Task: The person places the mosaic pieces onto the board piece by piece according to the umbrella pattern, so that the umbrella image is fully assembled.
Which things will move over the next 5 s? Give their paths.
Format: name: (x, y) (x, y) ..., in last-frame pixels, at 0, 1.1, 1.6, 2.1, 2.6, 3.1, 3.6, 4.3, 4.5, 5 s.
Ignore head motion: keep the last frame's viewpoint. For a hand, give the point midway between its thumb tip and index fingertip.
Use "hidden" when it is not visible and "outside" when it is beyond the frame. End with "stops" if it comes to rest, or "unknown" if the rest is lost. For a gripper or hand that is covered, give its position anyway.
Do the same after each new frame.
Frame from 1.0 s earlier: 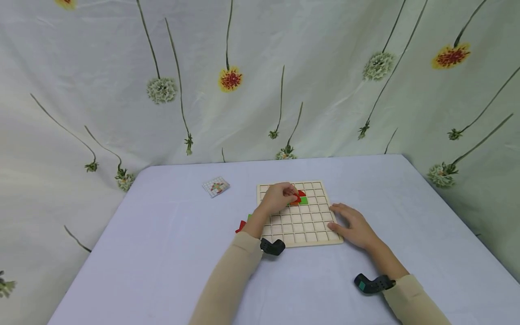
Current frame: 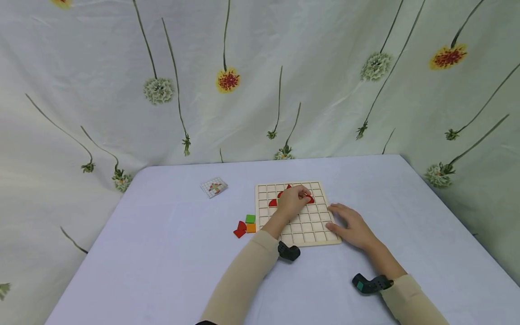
green square mosaic piece: (250, 218) (250, 218) (250, 218) (250, 218) (250, 218) (250, 218) (251, 219) (258, 212) (262, 210) (274, 209)
left hand: (300, 196) (298, 196) (282, 198) (266, 203) (245, 211) (242, 218) (242, 221) (248, 210) (252, 208) (264, 206)

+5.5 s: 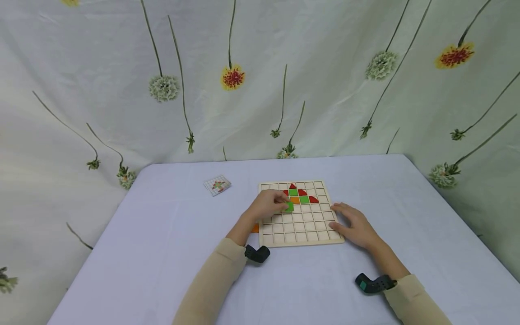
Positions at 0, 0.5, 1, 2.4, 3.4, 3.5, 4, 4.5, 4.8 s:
left hand: (279, 204) (287, 205) (287, 205) (284, 207) (249, 216) (247, 219) (244, 228) (244, 228) (245, 223)

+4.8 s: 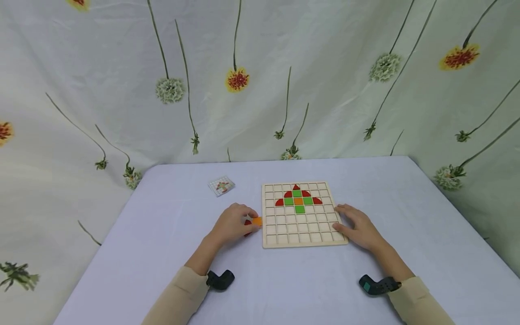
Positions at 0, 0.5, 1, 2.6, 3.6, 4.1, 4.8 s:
orange square mosaic piece: (258, 222) (269, 218) (283, 218) (302, 218) stops
left hand: (249, 223) (261, 219) (274, 219) (292, 218) (289, 219) (270, 220) (245, 221)

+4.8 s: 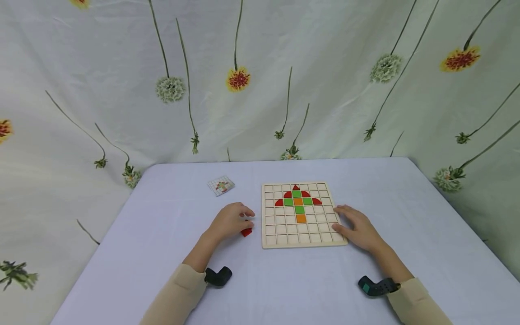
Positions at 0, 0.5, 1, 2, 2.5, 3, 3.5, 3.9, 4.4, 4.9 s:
red quarter-circle mosaic piece: (248, 225) (248, 225) (249, 225) (247, 223) (248, 219) (262, 215) (280, 217) (292, 221) (300, 226) (301, 227)
left hand: (244, 221) (238, 222) (237, 224) (237, 223) (239, 219) (253, 217) (273, 219) (285, 221) (294, 224) (296, 221)

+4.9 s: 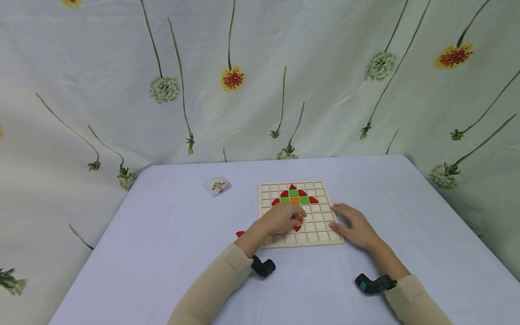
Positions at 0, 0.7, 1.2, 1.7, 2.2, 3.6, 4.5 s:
red quarter-circle mosaic piece: (240, 234) (240, 234) (240, 234) (240, 234) (240, 234) (242, 230) (277, 229)
left hand: (293, 221) (293, 225) (289, 223) (265, 222) (244, 221) (235, 230) (268, 225)

